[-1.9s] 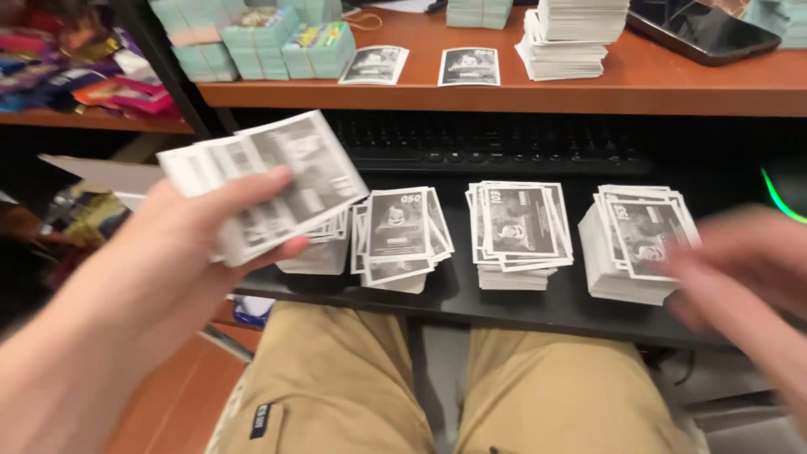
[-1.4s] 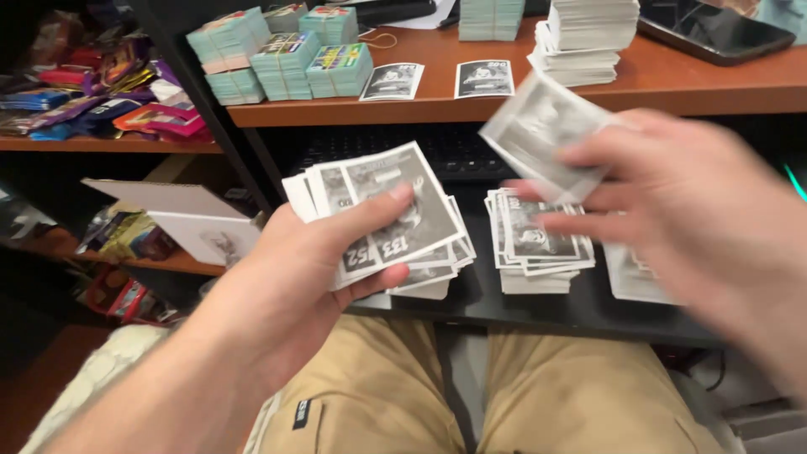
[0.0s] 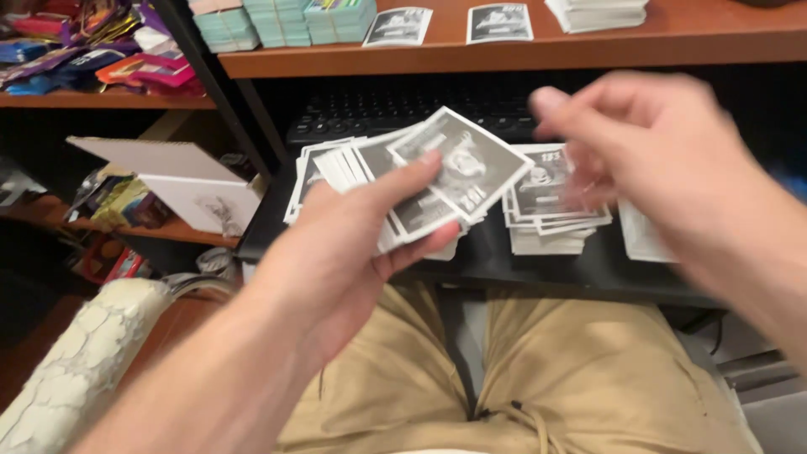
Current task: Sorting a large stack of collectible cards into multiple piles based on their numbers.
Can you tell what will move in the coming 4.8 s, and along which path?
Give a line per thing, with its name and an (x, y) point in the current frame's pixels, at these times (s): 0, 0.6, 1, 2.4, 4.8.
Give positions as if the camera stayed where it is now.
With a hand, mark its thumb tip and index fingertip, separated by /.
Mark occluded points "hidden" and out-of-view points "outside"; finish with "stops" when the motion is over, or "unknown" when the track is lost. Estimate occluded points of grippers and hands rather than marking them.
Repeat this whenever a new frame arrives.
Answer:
hand-size stack of numbered cards: (391, 189) (387, 252) (372, 248) (367, 286) (373, 293)
card numbered 152: (460, 164) (673, 177) (668, 183) (663, 195) (663, 195)
card numbered 028: hidden (420, 244) (383, 239) (375, 280) (384, 287)
left hand: (443, 159)/(444, 162) (443, 224)/(449, 205) (402, 204)/(438, 207) (416, 243)/(441, 257) (414, 277)/(440, 273)
right hand: (524, 128)/(532, 150) (662, 149)/(669, 125) (636, 244)/(595, 161) (736, 108)/(721, 115) (733, 125)/(718, 128)

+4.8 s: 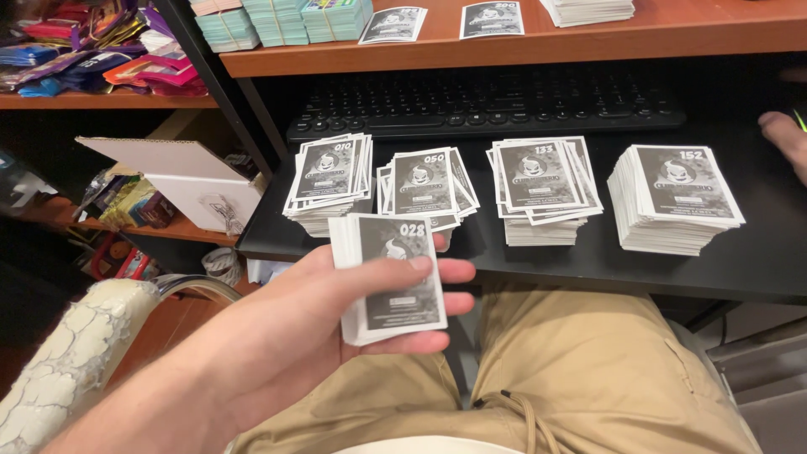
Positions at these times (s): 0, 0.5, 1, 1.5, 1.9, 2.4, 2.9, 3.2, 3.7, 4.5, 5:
hand-size stack of numbered cards: (386, 277) (374, 255) (388, 255) (378, 253) (358, 232) (379, 241) (247, 183) (244, 185) (284, 200) (352, 161) (358, 175)
card numbered 028: (397, 271) (402, 248) (427, 244) (435, 237) (429, 209) (513, 191) (347, 129) hidden hidden hidden hidden
card numbered 130: hidden hidden (374, 268) (382, 262) (379, 234) (402, 240) (293, 168) (300, 165) (611, 96) (509, 181) hidden
card numbered 110: hidden hidden hidden hidden hidden hidden hidden hidden (320, 187) (451, 97) (505, 176)
card numbered 108: hidden hidden hidden hidden hidden hidden hidden hidden hidden (385, 151) (408, 151)
left hand: (427, 261)/(453, 260) (421, 236)/(440, 221) (412, 229)/(438, 230) (415, 229)/(430, 210) (407, 210)/(411, 186) (412, 229)/(431, 220) (268, 166)/(285, 155) (272, 160)/(279, 150) (307, 179)/(318, 183) (393, 139)/(406, 146) (388, 146)/(397, 154)
right hand: (763, 119)/(747, 122) (759, 121)/(748, 139) (759, 106)/(768, 96) (775, 109)/(765, 134) (751, 106)/(746, 87) (501, 172)/(503, 178) (336, 133)/(336, 115) (294, 150)/(311, 161) (614, 71)/(620, 45) (460, 123)/(477, 123) (492, 152)/(498, 113)

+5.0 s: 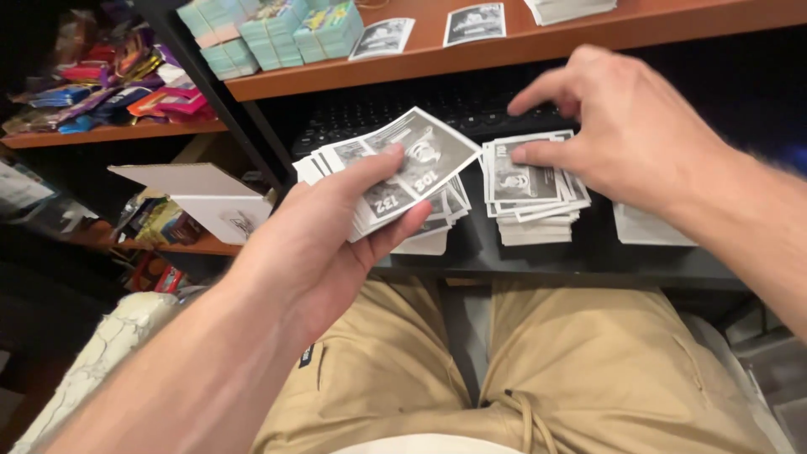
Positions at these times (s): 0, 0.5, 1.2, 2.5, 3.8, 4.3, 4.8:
hand-size stack of numbered cards: (376, 179) (357, 172) (383, 175) (357, 181) (281, 176) (270, 183) (262, 190)
card numbered 108: (422, 153) (545, 86) (517, 178) hidden hidden hidden hidden
card numbered 132: (378, 189) (385, 163) (502, 83) hidden hidden hidden hidden
card numbered 128: hidden hidden (412, 164) (538, 184) stops
card numbered 008: hidden hidden hidden (519, 82) (362, 172) stops
gray numbered card: hidden hidden hidden (388, 169) (406, 90) (455, 180) (451, 188)
card numbered 086: hidden hidden hidden hidden (298, 167) (280, 178) (270, 188)
left hand: (403, 150)/(412, 156) (392, 141)/(399, 147) (420, 147)/(425, 147) (394, 158)/(395, 154) (305, 144)/(319, 136) (291, 143)/(306, 146) (297, 160)/(303, 156)
right hand: (508, 147)/(512, 108) (542, 83)/(548, 78) (504, 102)/(512, 83) (534, 91)/(533, 90) (451, 75)/(427, 79) (435, 188)/(427, 134) (462, 244)/(439, 178)

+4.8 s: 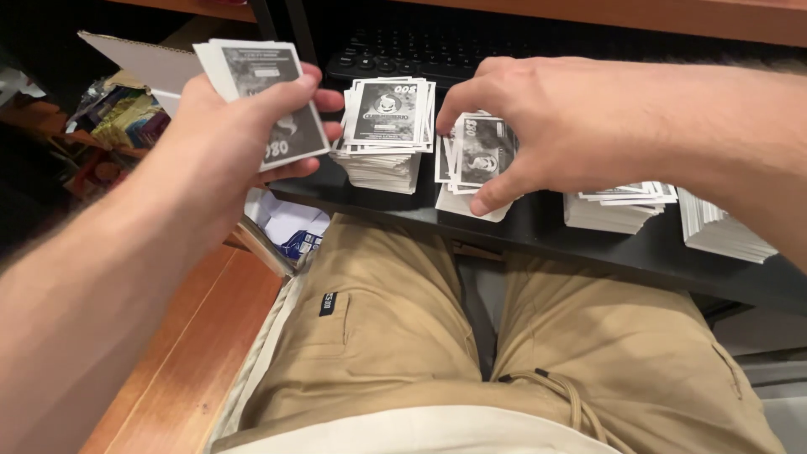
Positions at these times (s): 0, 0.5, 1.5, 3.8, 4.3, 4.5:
hand-size stack of numbered cards: (262, 103) (270, 114) (268, 115) (409, 105) (416, 123) (418, 125)
card numbered 086: (272, 105) (278, 114) (275, 118) (462, 96) (464, 115) (467, 119)
left hand: (312, 79)/(316, 78) (314, 89)/(319, 98) (316, 96)/(325, 101) (451, 83)/(467, 100) (453, 98)/(476, 108) (453, 102)/(473, 121)
right hand: (471, 215)/(457, 142) (468, 209)/(446, 128) (372, 186)/(337, 70) (628, 34)/(608, 13) (692, 24)/(655, 16) unknown

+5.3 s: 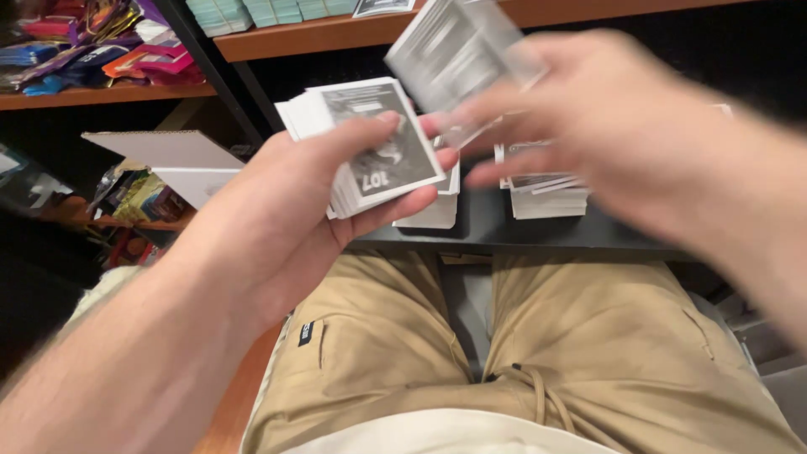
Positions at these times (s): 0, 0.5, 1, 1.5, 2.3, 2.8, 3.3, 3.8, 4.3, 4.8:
hand-size stack of numbered cards: (362, 145) (350, 164) (307, 165) (332, 157) (319, 158) (219, 105) (231, 106) (418, 170) (441, 148) (401, 157)
card numbered 086: (460, 63) (608, 70) (428, 157) (423, 159) (423, 159) (423, 159) (423, 159) hidden hidden hidden
card numbered 107: (381, 139) (386, 150) (366, 143) (581, 57) (550, 150) stops
card numbered 015: hidden (349, 175) (314, 176) (358, 149) (476, 63) (325, 120) (327, 150) stops
card numbered 199: hidden hidden hidden hidden (325, 153) (224, 101) (321, 137) (421, 175) (445, 150) (424, 150)
left hand: (395, 119)/(431, 118) (362, 136)/(367, 148) (346, 133)/(353, 139) (377, 132)/(379, 135) (335, 120)/(361, 124) (307, 115)/(278, 101) (300, 125)/(269, 130) (459, 139)/(486, 157) (439, 117)/(471, 166) (442, 137)/(449, 124)
right hand: (440, 130)/(441, 114) (621, 47)/(631, 34) (427, 135)/(437, 111) (581, 30)/(567, 41) (478, 72)/(499, 62) (454, 89)/(454, 89) (526, 32)/(518, 60) (398, 258)/(351, 71) (390, 217)/(384, 115) (473, 130)/(476, 68)

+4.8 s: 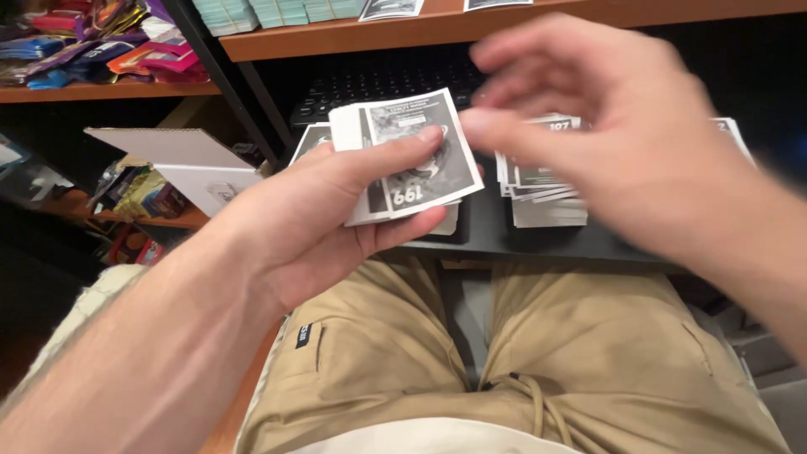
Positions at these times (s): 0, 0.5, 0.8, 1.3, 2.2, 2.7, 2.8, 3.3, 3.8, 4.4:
hand-size stack of numbered cards: (397, 158) (418, 149) (423, 157) (429, 169) (359, 146) (296, 150) (302, 155) (304, 151) (335, 154) (336, 150)
card numbered 199: (420, 151) (475, 126) (532, 102) (699, 121) (718, 140) stops
card numbered 066: hidden hidden (442, 154) (478, 164) (450, 176) (450, 176) (450, 176) hidden hidden hidden
card numbered 066: hidden hidden hidden (413, 169) (620, 66) (503, 114) (499, 123) (465, 162) hidden hidden
card numbered 064: hidden hidden hidden hidden (390, 137) (346, 145) (351, 152) (383, 139) (469, 156) hidden
card numbered 085: hidden hidden hidden hidden hidden (291, 151) (293, 155) (315, 150) (399, 140) hidden
card numbered 092: hidden hidden hidden hidden hidden hidden hidden hidden (327, 154) (398, 104)
left hand: (437, 138)/(446, 126) (452, 120)/(467, 124) (460, 133)/(488, 145) (476, 150)/(453, 154) (393, 133)/(398, 137) (327, 133)/(334, 130) (333, 142)/(337, 139) (352, 133)/(356, 124) (370, 131)/(395, 127) (364, 131)/(381, 118)
right hand: (468, 133)/(474, 70) (551, 78)/(538, 164) (525, 142)/(521, 133) (695, 87)/(687, 70) (635, 65)/(634, 54) (504, 95)/(502, 73) (500, 105)/(503, 86) (388, 117)/(432, 129) (394, 117)/(425, 124) (417, 139)/(422, 134)

